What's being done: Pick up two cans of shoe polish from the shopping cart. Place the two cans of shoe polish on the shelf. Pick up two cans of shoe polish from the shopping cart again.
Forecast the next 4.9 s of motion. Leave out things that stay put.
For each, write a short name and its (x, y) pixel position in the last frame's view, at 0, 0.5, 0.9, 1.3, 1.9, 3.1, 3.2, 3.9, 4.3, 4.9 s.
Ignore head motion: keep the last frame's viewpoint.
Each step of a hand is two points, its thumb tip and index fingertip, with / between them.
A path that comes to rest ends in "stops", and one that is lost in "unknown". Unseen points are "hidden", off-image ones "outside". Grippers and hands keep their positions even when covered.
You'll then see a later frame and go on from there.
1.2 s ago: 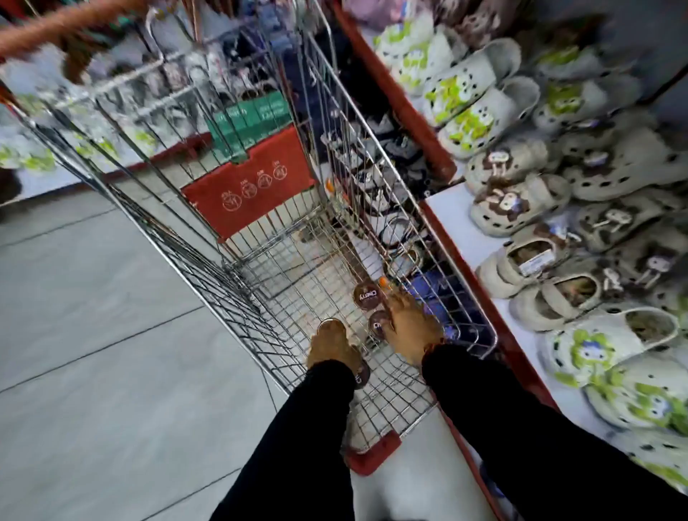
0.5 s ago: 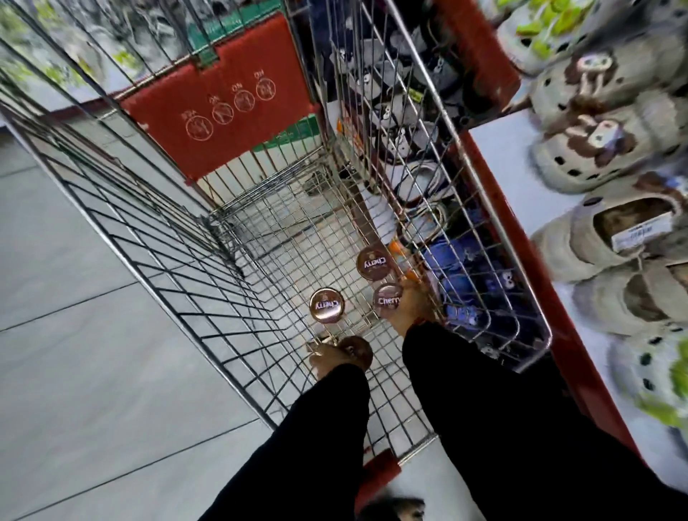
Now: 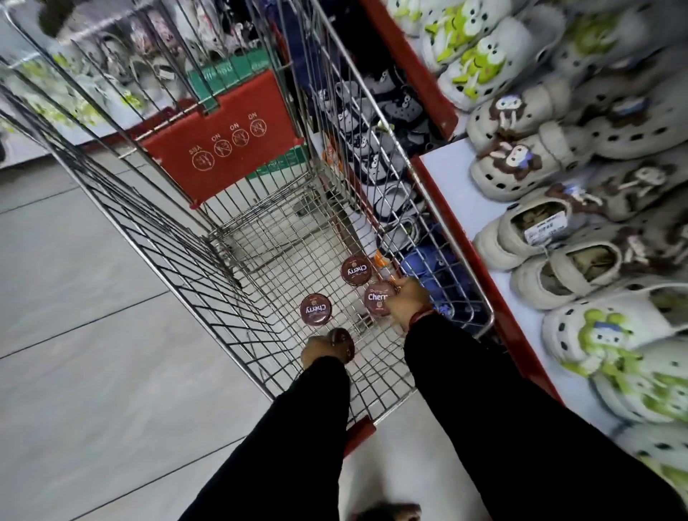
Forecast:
round Cherry shoe polish tin: (341, 344) (346, 288) outside hidden hidden hidden hidden hidden hidden hidden
round Cherry shoe polish tin: (380, 298) (438, 262) outside hidden hidden hidden hidden hidden hidden hidden
left hand: (342, 343)/(327, 344) (347, 289)/(338, 289) outside unknown
right hand: (390, 304)/(394, 289) (466, 281)/(470, 255) outside unknown

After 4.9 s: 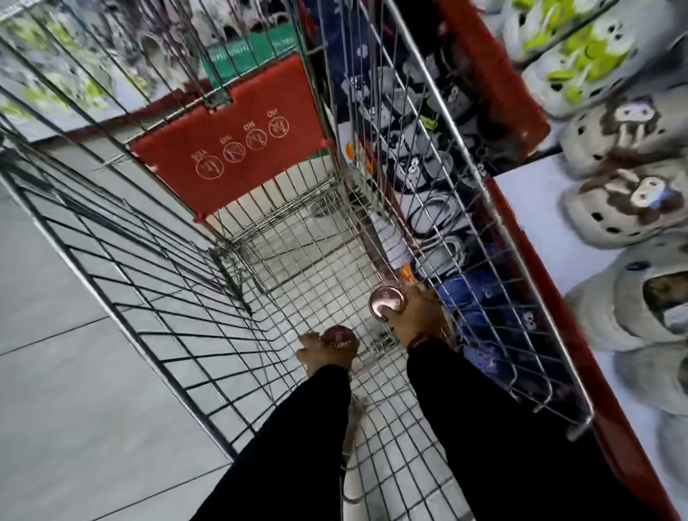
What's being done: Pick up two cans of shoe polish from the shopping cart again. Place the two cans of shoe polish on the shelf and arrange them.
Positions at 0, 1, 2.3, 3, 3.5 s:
round Cherry shoe polish tin: (339, 341) (584, 495) hidden hidden hidden
round Cherry shoe polish tin: (387, 302) outside hidden hidden hidden
left hand: (354, 341)/(316, 342) outside unknown
right hand: (382, 311)/(403, 290) outside unknown

